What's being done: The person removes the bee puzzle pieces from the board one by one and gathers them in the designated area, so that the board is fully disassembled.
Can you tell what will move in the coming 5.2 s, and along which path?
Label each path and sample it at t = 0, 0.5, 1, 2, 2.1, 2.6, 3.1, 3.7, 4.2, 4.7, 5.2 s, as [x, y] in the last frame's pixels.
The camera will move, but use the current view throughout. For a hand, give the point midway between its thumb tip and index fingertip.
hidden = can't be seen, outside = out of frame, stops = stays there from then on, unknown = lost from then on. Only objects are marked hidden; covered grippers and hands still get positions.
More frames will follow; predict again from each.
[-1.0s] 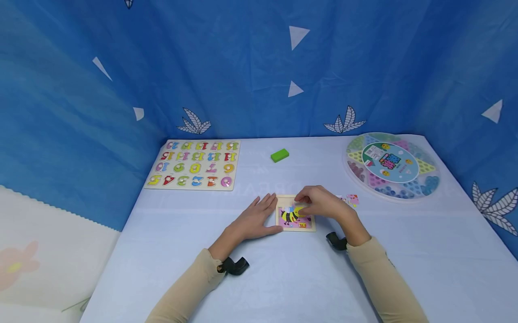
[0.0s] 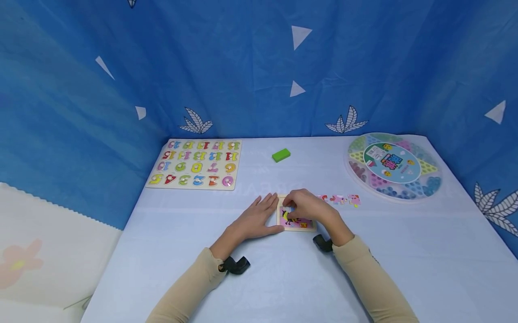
puzzle piece with bee's striped back: [285, 212] [285, 211] [287, 209] [286, 209] [286, 209] [287, 209] [295, 209] [300, 209] [313, 211] [322, 212] [325, 213]
right hand: [285, 214] [284, 215] [284, 214] [284, 214] [284, 214] [285, 214] [293, 213] [299, 214] [310, 216] [320, 217] [324, 217]

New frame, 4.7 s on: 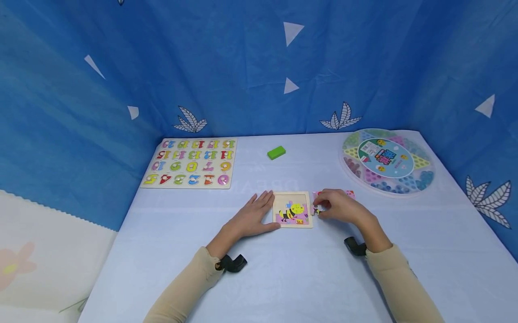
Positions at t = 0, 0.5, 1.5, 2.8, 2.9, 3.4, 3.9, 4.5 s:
right hand: [316, 214] [320, 213] [322, 214] [315, 213] [313, 214] [305, 214] [300, 212] [293, 211]

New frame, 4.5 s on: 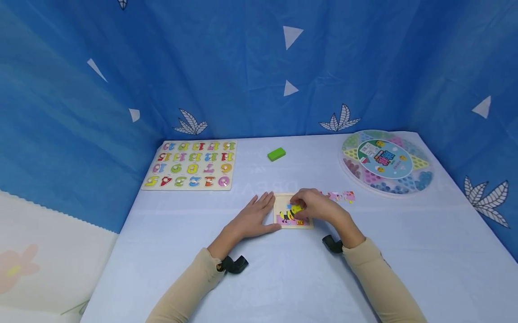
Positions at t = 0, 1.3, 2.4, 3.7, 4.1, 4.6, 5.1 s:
puzzle piece with bee's wing and stripes: [291, 211] [292, 210] [295, 209] [321, 204] [334, 208] [338, 209] [338, 209]
right hand: [293, 212] [291, 212] [292, 211] [323, 206] [335, 209] [339, 211] [339, 212]

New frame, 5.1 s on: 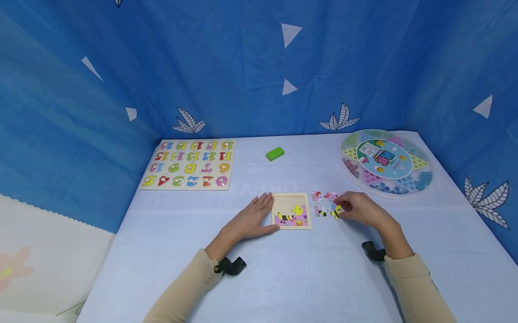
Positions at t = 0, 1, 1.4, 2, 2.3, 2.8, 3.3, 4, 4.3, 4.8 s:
right hand: [338, 212] [338, 212] [338, 212] [333, 212] [327, 212] [314, 210] [301, 212] stops

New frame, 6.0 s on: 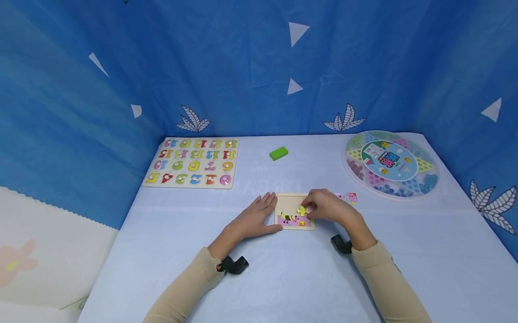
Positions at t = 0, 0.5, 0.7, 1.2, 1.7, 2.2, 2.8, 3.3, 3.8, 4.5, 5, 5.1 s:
puzzle piece with yellow bee face: [304, 211] [305, 213] [307, 213] [315, 211] [328, 209] [346, 210] [356, 212] [356, 212] [356, 213] [354, 212] hidden hidden
right hand: [303, 215] [304, 216] [306, 217] [315, 216] [329, 212] [347, 212] [356, 216] [357, 216] [356, 217] [353, 214] [339, 211] [335, 211]

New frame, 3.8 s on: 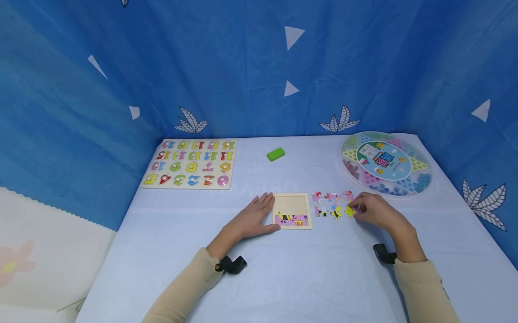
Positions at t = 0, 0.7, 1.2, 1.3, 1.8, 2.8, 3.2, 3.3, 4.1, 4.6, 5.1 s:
right hand: [353, 215] [349, 212] [336, 210] [332, 210] [307, 211] [281, 221] stops

